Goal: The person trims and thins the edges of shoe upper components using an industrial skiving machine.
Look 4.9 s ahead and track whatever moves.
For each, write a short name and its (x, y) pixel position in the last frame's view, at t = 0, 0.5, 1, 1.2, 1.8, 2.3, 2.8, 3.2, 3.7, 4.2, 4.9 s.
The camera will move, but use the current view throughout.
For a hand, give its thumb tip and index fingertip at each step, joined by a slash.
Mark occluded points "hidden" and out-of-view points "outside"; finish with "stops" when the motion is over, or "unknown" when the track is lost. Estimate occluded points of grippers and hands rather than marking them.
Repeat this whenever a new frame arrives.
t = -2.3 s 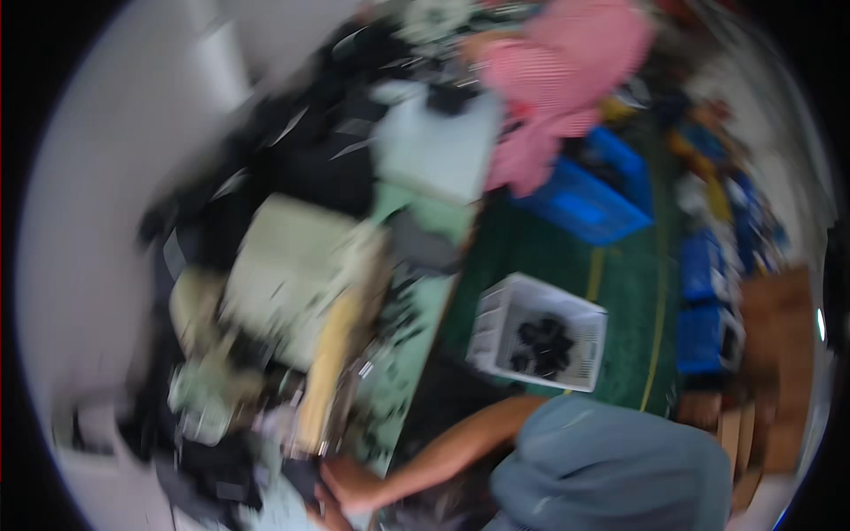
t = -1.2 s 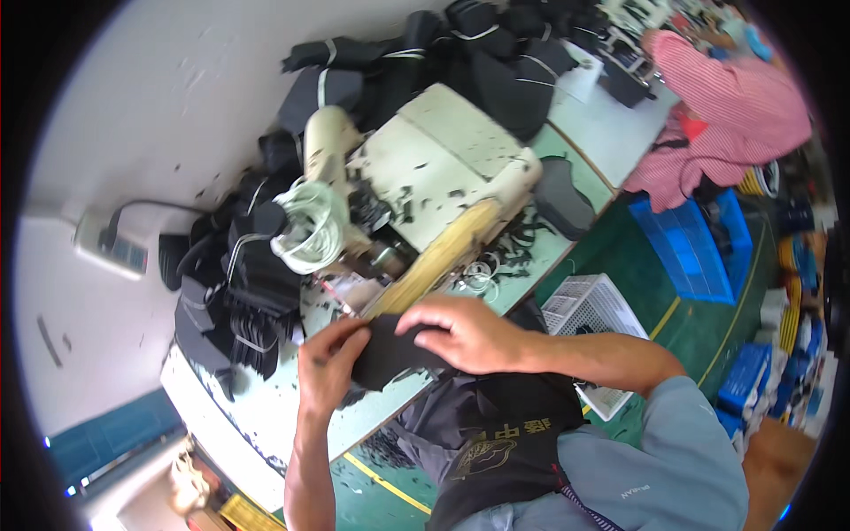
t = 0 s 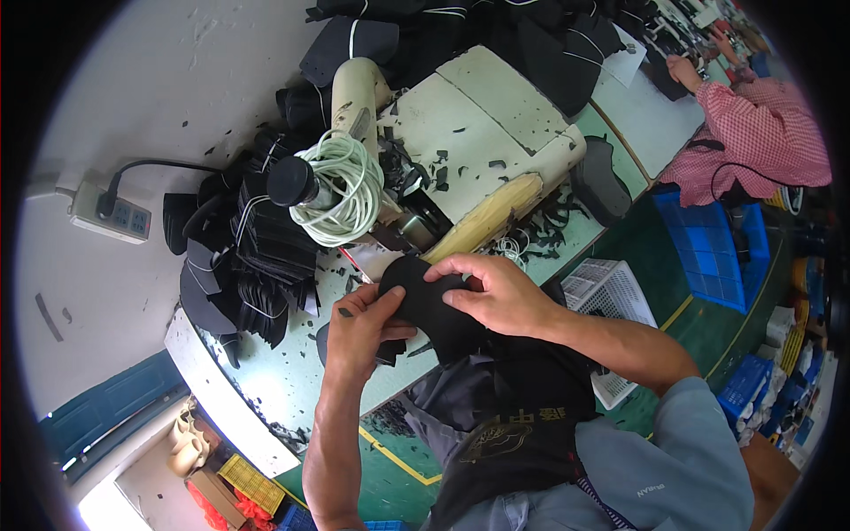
black shoe upper piece: (436, 308) (426, 259) (484, 139) (481, 136) (481, 136) (481, 136) (481, 136) (481, 136) hidden hidden hidden
black shoe upper piece: hidden hidden (366, 330) (369, 339) (408, 300) (421, 259) (431, 299) (435, 250) (479, 127) stops
stack of black shoe upper pieces: (385, 349) (385, 349) (385, 349) (385, 349) (385, 349) (385, 349) (385, 349) (385, 349) (385, 349) (355, 336) (377, 353)
left hand: (400, 287)/(409, 287) (393, 252)/(385, 248) (345, 340)/(325, 317) (353, 351)/(331, 331) (376, 275)/(370, 265) (396, 251)/(389, 249) (398, 276)/(404, 282) (389, 253)/(382, 242) (315, 316)/(303, 309) (334, 307)/(305, 288) (361, 349)/(350, 331)
right hand: (450, 297)/(431, 276) (465, 259)/(471, 213) (539, 168)/(511, 153) (532, 194)/(508, 188) (449, 256)/(434, 235) (449, 243)/(429, 213) (442, 273)/(433, 258) (464, 258)/(478, 204) (533, 195)/(506, 180) (387, 358)/(394, 361) (425, 362)/(425, 347)

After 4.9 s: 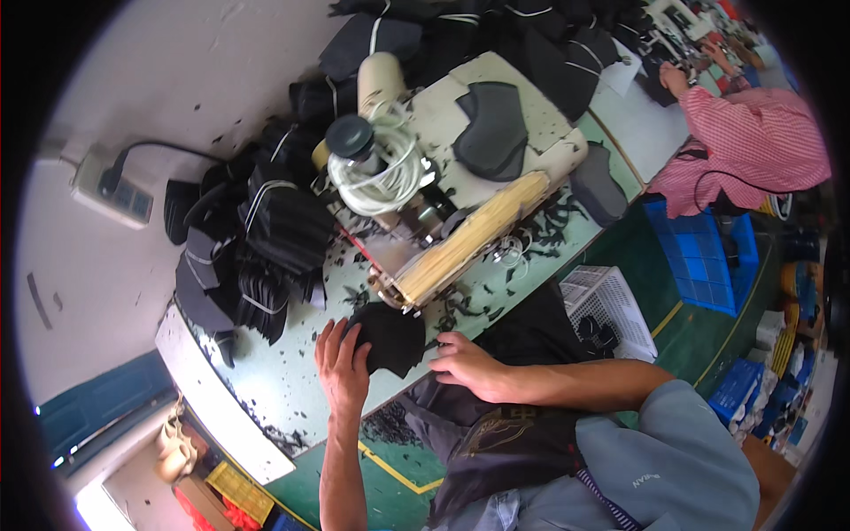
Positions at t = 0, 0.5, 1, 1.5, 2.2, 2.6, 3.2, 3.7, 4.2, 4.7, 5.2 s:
black shoe upper piece: (389, 336) (427, 359) (445, 285) (445, 249) (461, 278) (445, 232) (494, 116) stops
black shoe upper piece: hidden hidden hidden hidden hidden hidden (384, 339) (419, 289) (468, 298) (430, 289) (523, 140)
stack of black shoe upper pieces: (390, 342) (406, 325) stops
left hand: (364, 346)/(354, 327) (372, 365)/(374, 350) (409, 279)/(406, 269) (406, 241)/(394, 241) (421, 263)/(426, 271) (409, 244)/(398, 232) (367, 358)/(360, 342) (392, 253)/(381, 253) (412, 273)/(415, 265) (415, 248)/(404, 243) (367, 318)/(355, 304)
right hand: (430, 360)/(429, 345) (473, 218)/(472, 208) (464, 290)/(446, 251) (465, 241)/(457, 230) (467, 277)/(453, 261) (480, 243)/(489, 190) (504, 258)/(488, 253) (453, 263)/(443, 250) (487, 286)/(467, 263) (481, 273)/(480, 236) (559, 157)/(548, 139)

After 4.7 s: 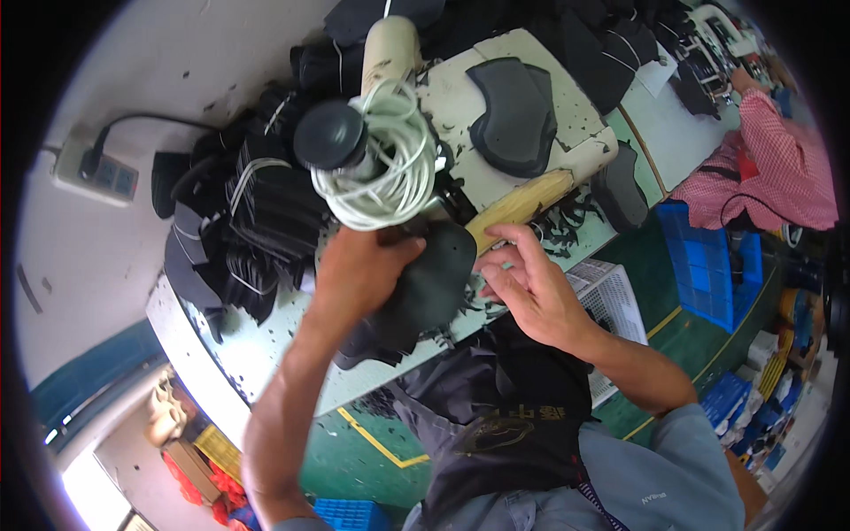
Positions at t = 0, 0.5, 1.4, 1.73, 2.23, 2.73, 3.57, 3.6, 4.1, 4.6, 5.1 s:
black shoe upper piece: (428, 283) (552, 142) (514, 108) (514, 108) (514, 108) (514, 108) hidden hidden hidden hidden hidden
black shoe upper piece: hidden (390, 322) (424, 277) (469, 267) (451, 289) (481, 196) (503, 102) stops
black shoe upper piece: hidden hidden hidden hidden hidden (384, 326) (404, 332) (407, 323) (421, 277) (431, 284) (442, 242)
left hand: (415, 239)/(404, 231) (359, 305)/(349, 289) (397, 237)/(385, 236) (406, 248)/(398, 230) (422, 245)/(425, 256) (359, 253)/(364, 261) (384, 321)/(382, 308) (393, 307)/(393, 297) (399, 255)/(392, 260) (418, 242)/(411, 246) (406, 242)/(400, 234)
right hand: (484, 274)/(487, 231) (589, 166)/(581, 145) (463, 251)/(454, 244) (499, 254)/(476, 238) (476, 290)/(465, 264) (512, 181)/(503, 151) (455, 338)/(438, 331) (459, 325)/(442, 314) (465, 265)/(454, 251) (497, 275)/(507, 230) (488, 218)/(487, 175)

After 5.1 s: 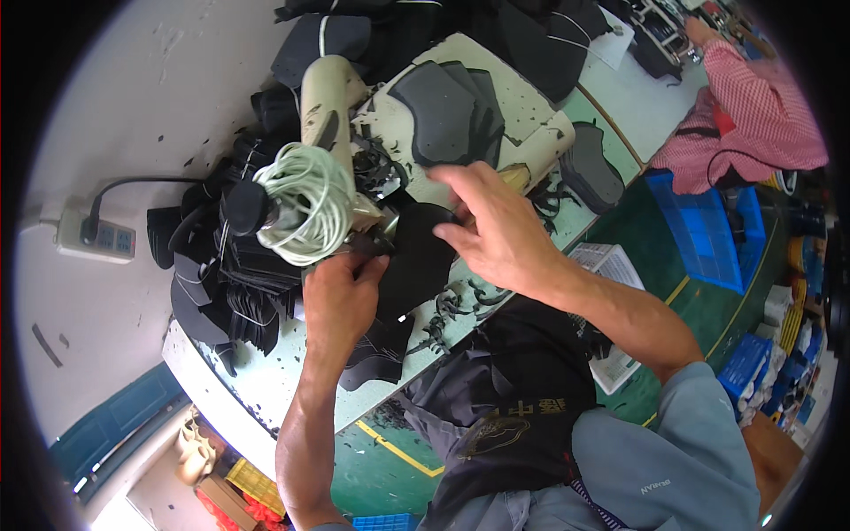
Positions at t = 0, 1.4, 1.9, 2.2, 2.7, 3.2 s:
black shoe upper piece: (414, 256) (456, 114) stops
black shoe upper piece: hidden (375, 344) (375, 344) (371, 339) (401, 302) (445, 276)
left hand: (380, 262)/(375, 254) (355, 326)/(343, 296) (350, 339)/(340, 310) (341, 348)/(332, 327) (371, 278)/(365, 271) (381, 267)/(382, 259)
right hand: (452, 226)/(440, 186) (517, 216)/(498, 210) (436, 329)/(426, 330) (438, 338)/(425, 336) (426, 278)/(414, 265) (462, 258)/(438, 242)

